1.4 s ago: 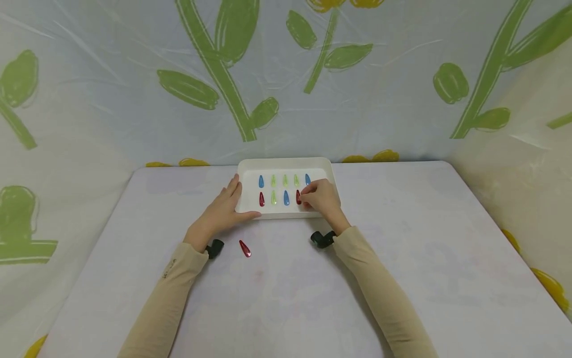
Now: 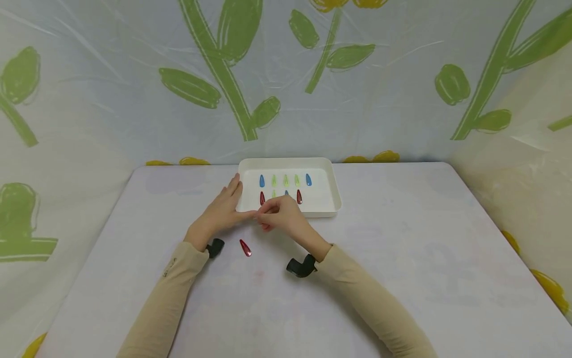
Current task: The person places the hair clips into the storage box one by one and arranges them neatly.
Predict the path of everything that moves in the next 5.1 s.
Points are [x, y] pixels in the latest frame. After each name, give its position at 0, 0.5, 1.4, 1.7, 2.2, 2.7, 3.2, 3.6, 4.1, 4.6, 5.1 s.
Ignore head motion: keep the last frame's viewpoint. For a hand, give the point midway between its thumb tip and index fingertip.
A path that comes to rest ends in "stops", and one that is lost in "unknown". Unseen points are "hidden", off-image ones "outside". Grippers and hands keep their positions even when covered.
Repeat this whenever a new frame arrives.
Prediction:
red hair clip: [245, 248] [245, 248] [245, 248] [244, 247] [245, 247] [245, 246] [251, 233] [262, 213] [280, 193] [300, 179] [311, 182]
right hand: [256, 219] [250, 238] [248, 250] [249, 251] [249, 253] [249, 252] [256, 236] [266, 218] [284, 197] [303, 182] [314, 182]

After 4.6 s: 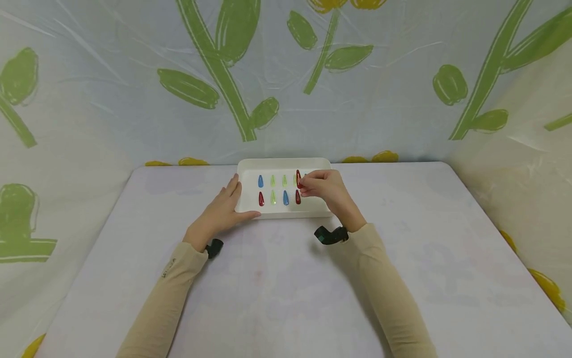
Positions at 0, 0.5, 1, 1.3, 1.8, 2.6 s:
red hair clip: [299, 179] [310, 182] [311, 190] [309, 194] stops
right hand: [301, 183] [312, 182] [313, 188] [311, 192] [311, 197] [311, 199]

